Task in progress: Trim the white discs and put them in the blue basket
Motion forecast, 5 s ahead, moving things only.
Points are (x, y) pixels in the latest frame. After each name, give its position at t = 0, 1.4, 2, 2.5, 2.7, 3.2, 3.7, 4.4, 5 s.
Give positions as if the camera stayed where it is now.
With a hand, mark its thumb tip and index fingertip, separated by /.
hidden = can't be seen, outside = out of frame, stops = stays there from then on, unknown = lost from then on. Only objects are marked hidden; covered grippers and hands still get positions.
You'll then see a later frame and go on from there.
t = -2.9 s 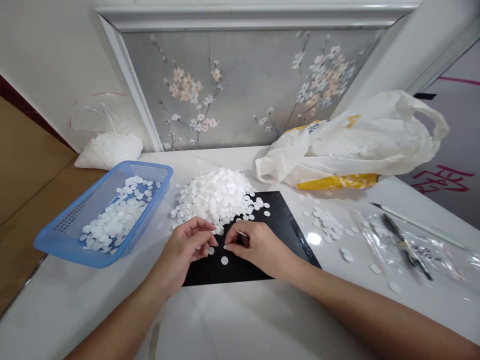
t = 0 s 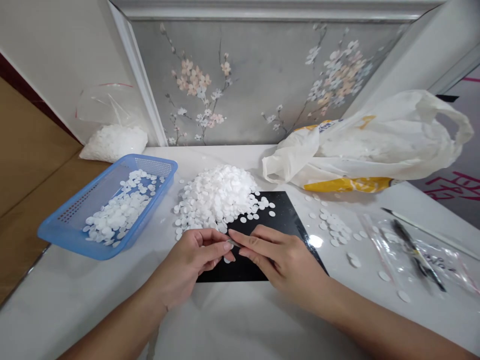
small metal thread snips: (235, 244) (241, 256) (256, 237) (235, 237) (235, 240) (234, 243) (235, 244) (229, 245) (224, 245)
white plastic disc: (227, 260) (227, 259) (229, 246) (225, 236) (224, 238) (227, 240) (229, 241) (221, 235) hidden
left hand: (234, 242)/(233, 251) (197, 216)/(202, 225) (236, 247)/(231, 255) (232, 236)/(229, 247) (231, 239)/(227, 246) (234, 237)/(235, 248) (235, 239)/(235, 248) (225, 230)/(228, 233) (187, 222)/(189, 231)
right hand: (247, 248)/(229, 232) (233, 256)/(225, 253) (240, 238)/(240, 247) (246, 242)/(230, 220) (248, 245)/(229, 224) (247, 246)/(228, 228) (248, 247)/(228, 229) (258, 223)/(243, 208) (217, 249)/(213, 253)

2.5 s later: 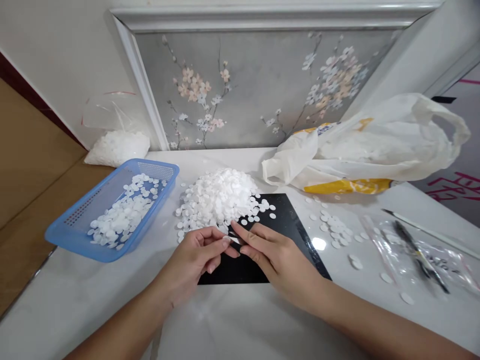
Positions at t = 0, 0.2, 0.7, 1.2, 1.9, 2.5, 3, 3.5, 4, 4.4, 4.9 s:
small metal thread snips: (236, 239) (236, 242) (235, 245) (236, 246) (231, 246) (226, 247) (225, 237) (220, 242) (237, 233) (240, 233) (261, 236)
left hand: (233, 238)/(231, 249) (232, 241)/(229, 248) (235, 239)/(236, 249) (236, 240)/(236, 250) (226, 232)/(229, 235) (189, 224)/(191, 234) (198, 256)/(200, 257) (190, 241)/(190, 244) (203, 244)/(197, 259) (205, 243)/(199, 259) (206, 247)/(204, 253)
right hand: (247, 244)/(231, 222) (249, 247)/(231, 226) (248, 247)/(230, 230) (249, 249)/(230, 231) (259, 225)/(244, 210) (219, 251)/(215, 255) (222, 243)/(220, 247) (220, 243)/(215, 244) (234, 240)/(232, 247) (236, 240)/(232, 245) (265, 245)/(268, 246)

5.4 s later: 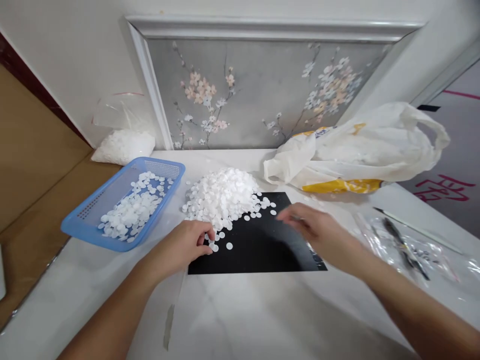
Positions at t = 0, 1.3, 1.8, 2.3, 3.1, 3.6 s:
small metal thread snips: (295, 219) (224, 248) (234, 227) (222, 239) (237, 222) (246, 214)
left hand: (210, 248)/(211, 247) (202, 235)/(203, 237) (212, 255)/(206, 250) (208, 224)/(200, 228) (204, 230)/(206, 229) (214, 244)/(213, 244)
right hand: (289, 221)/(283, 226) (220, 252)/(218, 253) (225, 238)/(227, 237) (220, 240)/(219, 242) (225, 234)/(228, 240) (233, 217)/(240, 223)

